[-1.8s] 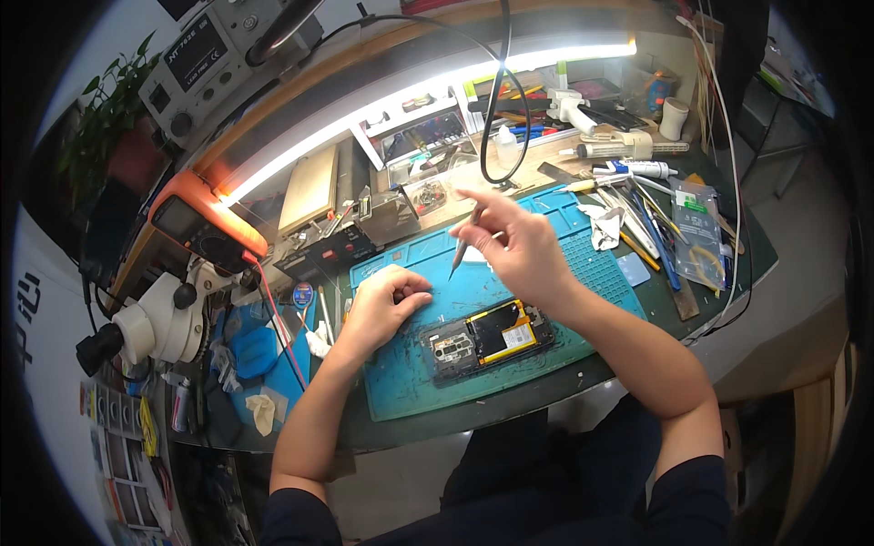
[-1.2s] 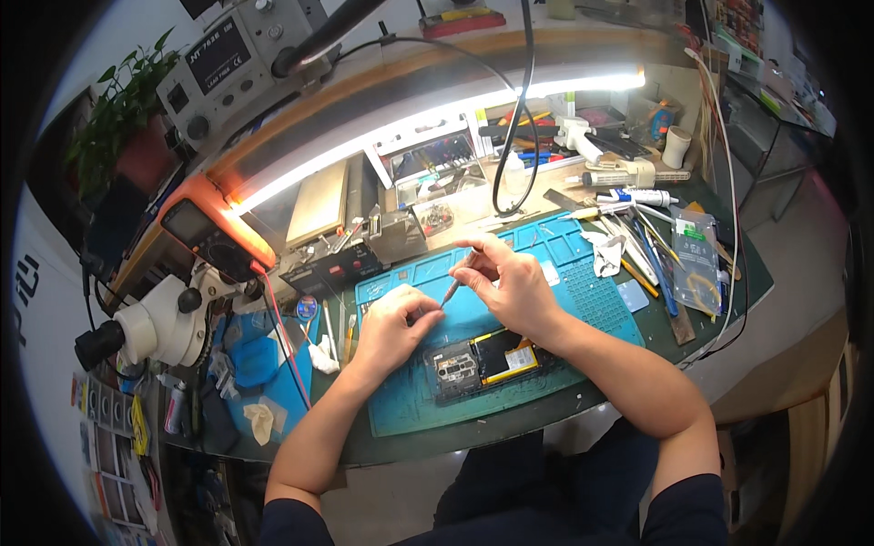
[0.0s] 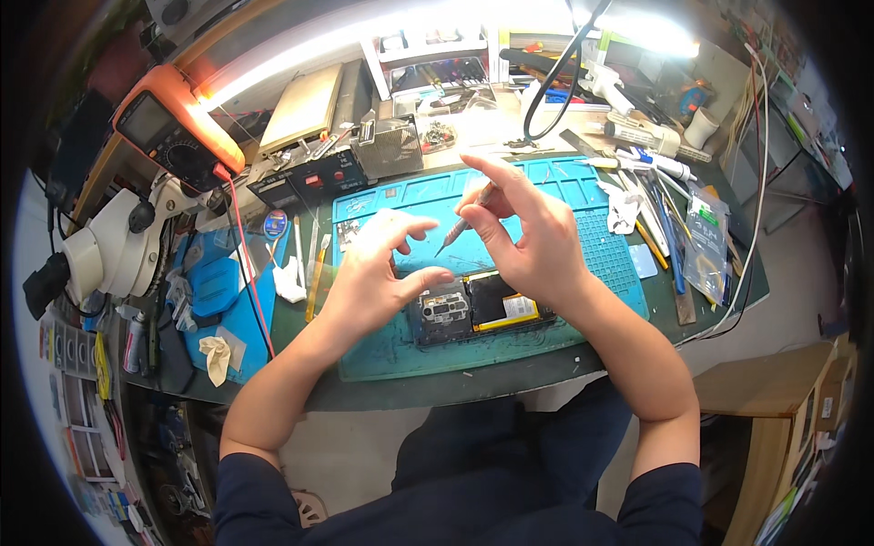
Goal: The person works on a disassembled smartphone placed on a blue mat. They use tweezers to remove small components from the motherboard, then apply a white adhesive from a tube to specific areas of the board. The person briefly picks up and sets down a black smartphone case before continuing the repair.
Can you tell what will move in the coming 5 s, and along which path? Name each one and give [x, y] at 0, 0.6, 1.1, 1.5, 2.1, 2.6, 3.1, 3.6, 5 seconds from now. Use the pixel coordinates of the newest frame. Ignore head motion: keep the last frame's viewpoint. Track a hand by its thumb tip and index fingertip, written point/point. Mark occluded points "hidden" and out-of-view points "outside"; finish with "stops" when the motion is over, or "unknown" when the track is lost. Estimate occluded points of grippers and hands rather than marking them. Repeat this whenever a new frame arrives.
silver precision screwdriver: [466, 218] [500, 180] [421, 266] [418, 294] [417, 287] [417, 289] [417, 291] [417, 292] [482, 189]
left hand: [448, 266]/[437, 232] [382, 256]/[385, 242] [404, 302]/[415, 290] [417, 329]/[425, 316] [414, 322]/[422, 308] [410, 312]/[416, 301] [402, 290]/[409, 281] [400, 281]/[404, 271] [416, 221]/[412, 206]
right hand: [469, 209]/[465, 152] [502, 167]/[508, 116] [423, 263]/[392, 216] [423, 288]/[386, 247] [420, 283]/[389, 241] [423, 304]/[382, 277] [419, 308]/[379, 258] [426, 308]/[383, 263] [494, 178]/[499, 144]

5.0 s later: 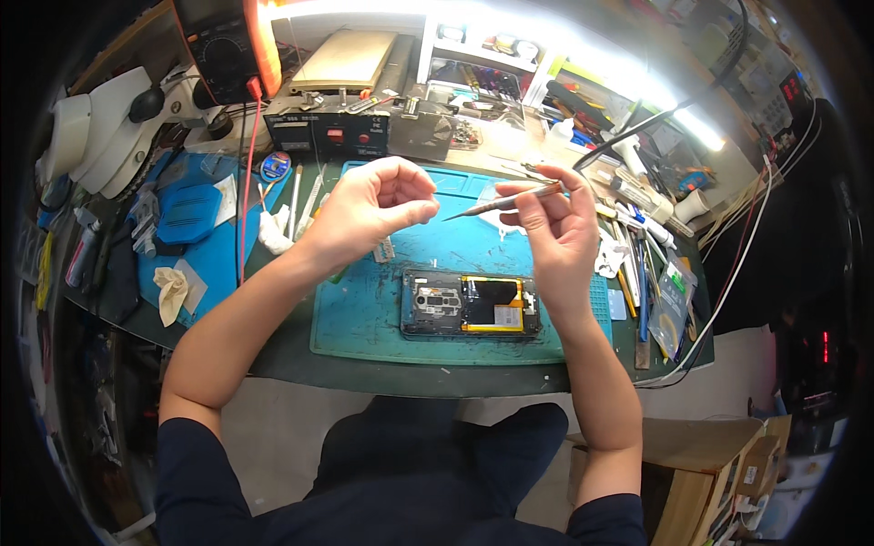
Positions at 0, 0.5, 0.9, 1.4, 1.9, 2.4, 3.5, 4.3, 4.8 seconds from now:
silver precision screwdriver: [508, 201] [499, 203] [499, 207] [528, 195] [551, 211] [592, 258] [479, 271] [488, 255] [485, 252]
left hand: [432, 210]/[431, 194] [432, 230]/[430, 211] [435, 227]/[433, 209] [425, 194]/[422, 159] [397, 344]/[433, 254] [396, 342]/[436, 260] [381, 287]/[392, 272] unknown
right hand: [524, 195]/[536, 166] [513, 202]/[528, 177] [508, 205]/[526, 178] [542, 188]/[558, 159] [571, 199]/[593, 158] [606, 251]/[635, 208] [476, 281]/[483, 221] [494, 270]/[527, 185] [491, 266]/[520, 185]

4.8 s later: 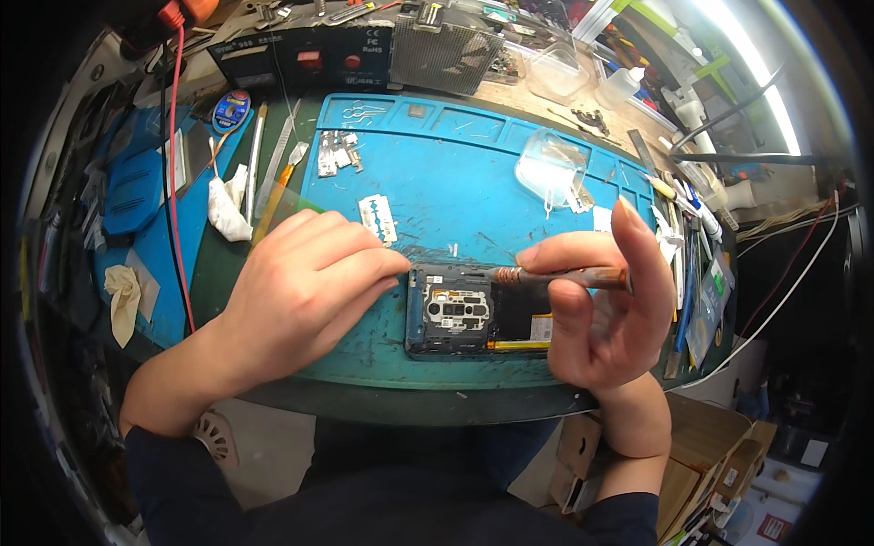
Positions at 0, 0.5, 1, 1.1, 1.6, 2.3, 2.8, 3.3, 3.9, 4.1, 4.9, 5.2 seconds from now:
silver precision screwdriver: [549, 276] [522, 263] [521, 279] [508, 287] [527, 240] [522, 259] [510, 250] [495, 230] hidden hidden hidden hidden
left hand: [377, 283]/[392, 266] [388, 294]/[416, 270] [406, 297]/[421, 263] [416, 302]/[426, 270] [402, 232]/[412, 224] [409, 283]/[464, 263] [413, 281]/[462, 264] [380, 219]/[421, 198] [360, 218]/[374, 158] [351, 209]/[370, 156] [361, 232]/[375, 184] [382, 234]/[392, 181]
right hand: [551, 292]/[625, 176] [514, 264]/[541, 196] [501, 286]/[531, 226] [489, 299]/[527, 240] [542, 269]/[606, 233] [511, 260]/[552, 177] [491, 252]/[510, 178] [470, 251]/[475, 143] [471, 240]/[445, 161] [439, 237]/[432, 155] [446, 209]/[462, 97] [601, 179]/[610, 160]

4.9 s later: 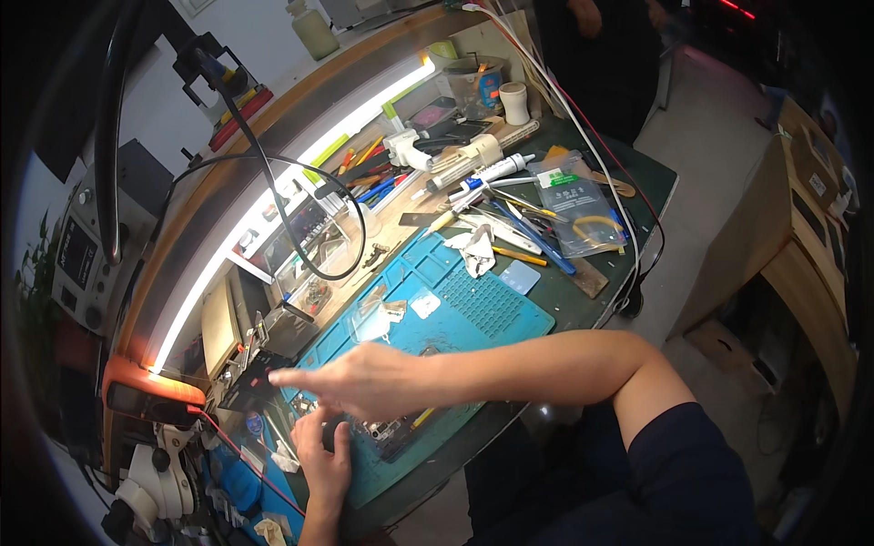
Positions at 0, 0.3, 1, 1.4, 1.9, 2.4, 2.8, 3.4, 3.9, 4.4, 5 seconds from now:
black smartphone with open back: [410, 420] [410, 420] [410, 420] [410, 420] [414, 381] [406, 399] [402, 375] [420, 420] [407, 398] [314, 385] [292, 386]
small clear plastic container: [370, 319] [370, 319] [370, 319] [370, 319] [370, 319] [370, 319] [370, 319] [370, 319] [370, 319] [370, 319] [350, 341]
left hand: [344, 425]/[329, 402] [348, 419]/[331, 395] [344, 418]/[327, 395] [362, 415]/[344, 389] [428, 398]/[384, 356] [417, 395]/[387, 362] [392, 392]/[381, 378] [427, 443]/[432, 442] [403, 416]/[406, 383] [329, 393]/[331, 377] [312, 391]/[312, 375]
right hand: [335, 394]/[285, 364] [405, 277]/[400, 261] [478, 349]/[473, 339] [474, 350]/[472, 342] [468, 346]/[467, 340] [465, 346]/[465, 340] [468, 342]/[467, 334] [436, 405]/[419, 395] [425, 392]/[409, 376] [429, 327]/[416, 296] [369, 339]/[334, 305]

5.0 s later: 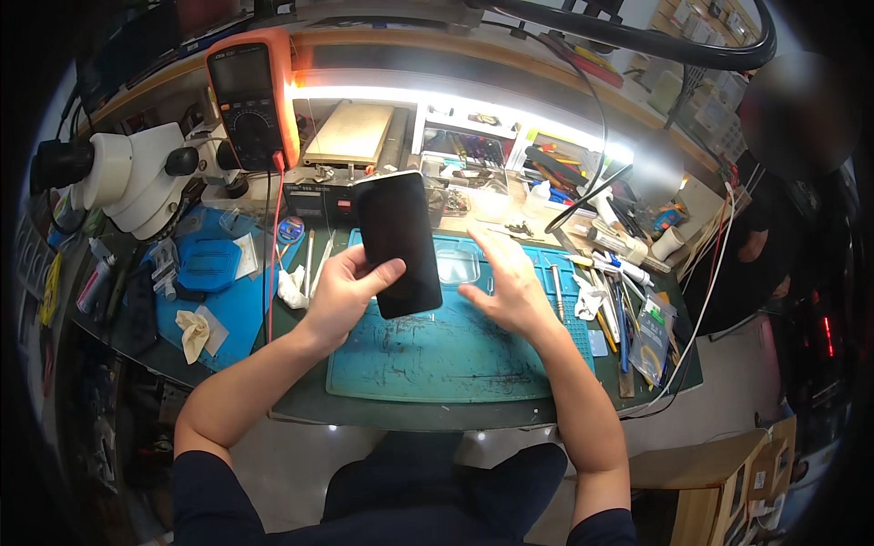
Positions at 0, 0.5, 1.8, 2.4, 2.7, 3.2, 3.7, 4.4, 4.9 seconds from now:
black smartphone with open back: [399, 246] [431, 283] [410, 282] [427, 288] [417, 291] [414, 265] [411, 268] [417, 273] [405, 273]
left hand: [400, 265]/[405, 254] [420, 291]/[423, 279] [336, 214]/[340, 207] [397, 262]/[382, 228] [361, 239]/[351, 239] [355, 246]/[378, 257] [396, 286]/[398, 282] [404, 290]/[406, 285] [389, 289]/[390, 285]
right hand: [468, 276]/[475, 228] [447, 295]/[435, 281] [417, 291]/[417, 267] [442, 301]/[434, 280] [427, 296]/[417, 278] [432, 278]/[423, 252] [428, 283]/[418, 260] [430, 288]/[425, 260] [418, 288]/[416, 264]

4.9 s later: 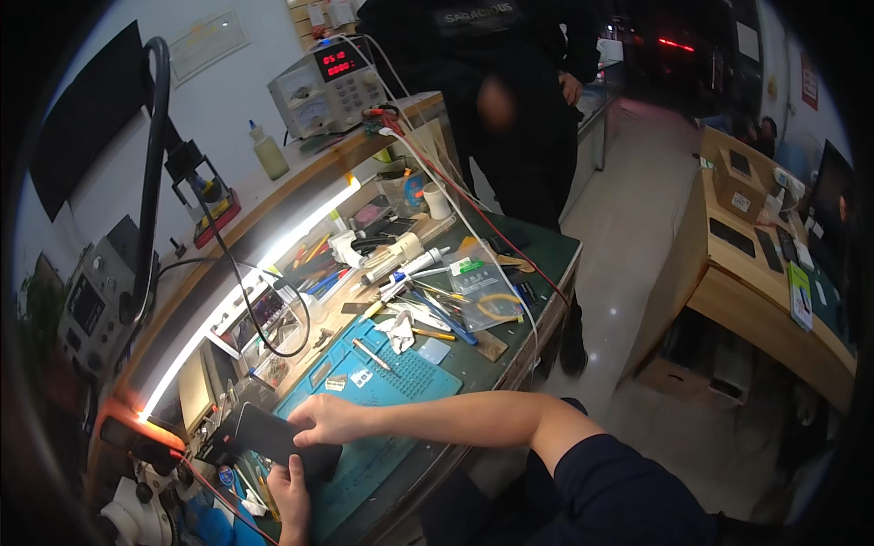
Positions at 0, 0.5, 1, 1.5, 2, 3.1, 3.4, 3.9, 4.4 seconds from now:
black smartphone with open back: [288, 442] [286, 442] [283, 442] [287, 442] [282, 441] [291, 440] [304, 439] [323, 420] [320, 441]
left hand: [295, 457]/[300, 452] [294, 457]/[297, 446] [289, 454]/[293, 442] [295, 458]/[295, 447] [289, 456]/[291, 443] [302, 453]/[309, 445] [323, 458]/[315, 436] [277, 454]/[309, 427] [317, 454]/[328, 442]
right hand: [300, 444]/[290, 430] [300, 444]/[288, 430] [297, 444]/[288, 431] [301, 446]/[290, 429] [296, 444]/[286, 430] [306, 452]/[303, 439] [321, 439]/[304, 434] [337, 431]/[330, 421] [328, 449]/[323, 433]

